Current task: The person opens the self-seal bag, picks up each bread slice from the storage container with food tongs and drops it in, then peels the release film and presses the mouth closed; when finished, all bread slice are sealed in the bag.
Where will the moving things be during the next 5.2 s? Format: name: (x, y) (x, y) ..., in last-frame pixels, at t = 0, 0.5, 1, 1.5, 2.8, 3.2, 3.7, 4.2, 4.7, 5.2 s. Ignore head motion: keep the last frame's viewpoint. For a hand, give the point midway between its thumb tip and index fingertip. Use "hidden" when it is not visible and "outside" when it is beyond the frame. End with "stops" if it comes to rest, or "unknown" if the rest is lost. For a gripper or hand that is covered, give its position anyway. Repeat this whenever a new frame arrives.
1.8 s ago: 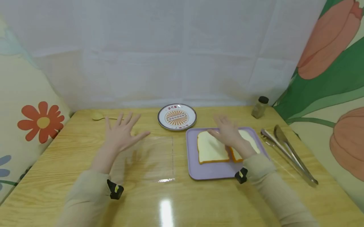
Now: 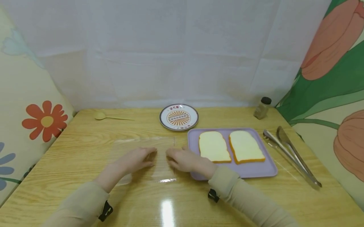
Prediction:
left hand: (145, 157) (143, 158) (140, 162) (143, 158) (147, 154) (149, 153) (149, 159) (148, 156) (151, 158) (152, 154)

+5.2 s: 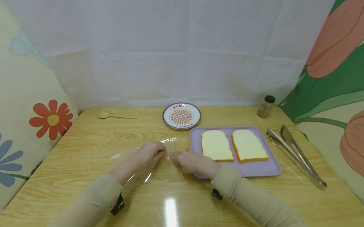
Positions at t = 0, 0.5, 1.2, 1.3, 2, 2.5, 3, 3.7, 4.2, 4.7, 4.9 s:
left hand: (155, 152) (148, 140) (148, 147) (148, 147) (149, 144) (147, 152) (135, 156) (139, 152) (139, 151) (127, 154) (126, 150)
right hand: (164, 160) (165, 161) (159, 155) (156, 155) (149, 152) (150, 160) stops

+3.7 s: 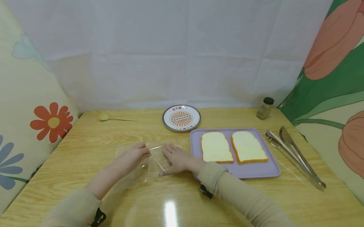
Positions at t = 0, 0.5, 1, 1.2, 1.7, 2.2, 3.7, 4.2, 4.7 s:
left hand: (140, 154) (139, 153) (127, 156) (126, 152) (120, 159) (119, 157) (149, 154) (146, 151) (146, 152)

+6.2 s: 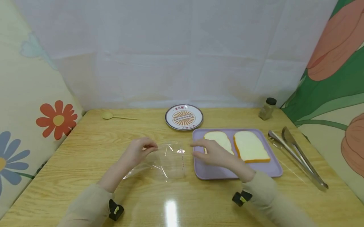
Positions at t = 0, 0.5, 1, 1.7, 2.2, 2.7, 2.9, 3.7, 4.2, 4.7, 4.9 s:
metal food tongs: (299, 158) (299, 158) (299, 158) (298, 157) (298, 155) (302, 156) (303, 161) (295, 189) (290, 188) (285, 184) (282, 180)
right hand: (180, 148) (251, 149) (307, 164) (293, 163) (286, 159) (288, 162) (289, 165) (282, 193) (273, 191) (270, 189) (268, 186)

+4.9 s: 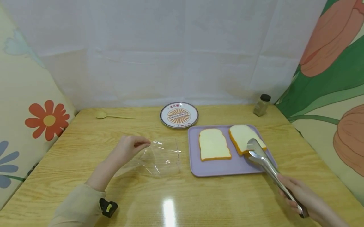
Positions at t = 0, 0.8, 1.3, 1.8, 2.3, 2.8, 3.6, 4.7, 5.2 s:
clear plastic self-seal bag: (149, 158) (149, 158) (150, 158) (149, 159) (149, 159) (149, 159) (144, 162) (142, 161) (139, 160)
metal food tongs: (275, 175) (267, 159) (267, 158) (258, 155) (240, 155) (220, 160) (208, 164) (202, 162) (199, 161)
white bread slice with orange crust: (247, 139) (249, 139) (251, 139) (234, 136) (212, 139) (190, 152) (176, 160) (172, 159) (168, 159)
right hand: (263, 181) (255, 164) (254, 161) (247, 162) (229, 161) (211, 165) (202, 168) (195, 165) (193, 165)

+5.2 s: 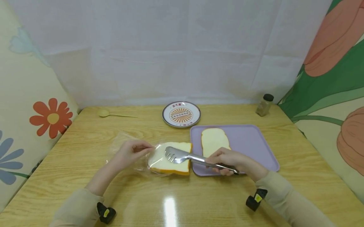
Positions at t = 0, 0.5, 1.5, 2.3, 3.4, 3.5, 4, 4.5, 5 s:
metal food tongs: (201, 161) (200, 163) (201, 161) (199, 165) (199, 163) (199, 163) (199, 165) (199, 163) (195, 167)
white bread slice with orange crust: (170, 158) (169, 162) (170, 159) (167, 164) (169, 160) (169, 160) (169, 164) (166, 160) (163, 166)
left hand: (142, 148) (147, 151) (150, 151) (152, 151) (150, 151) (149, 150) (150, 153) stops
right hand: (195, 165) (193, 166) (194, 165) (192, 169) (192, 167) (193, 167) (192, 168) (190, 167) (189, 171)

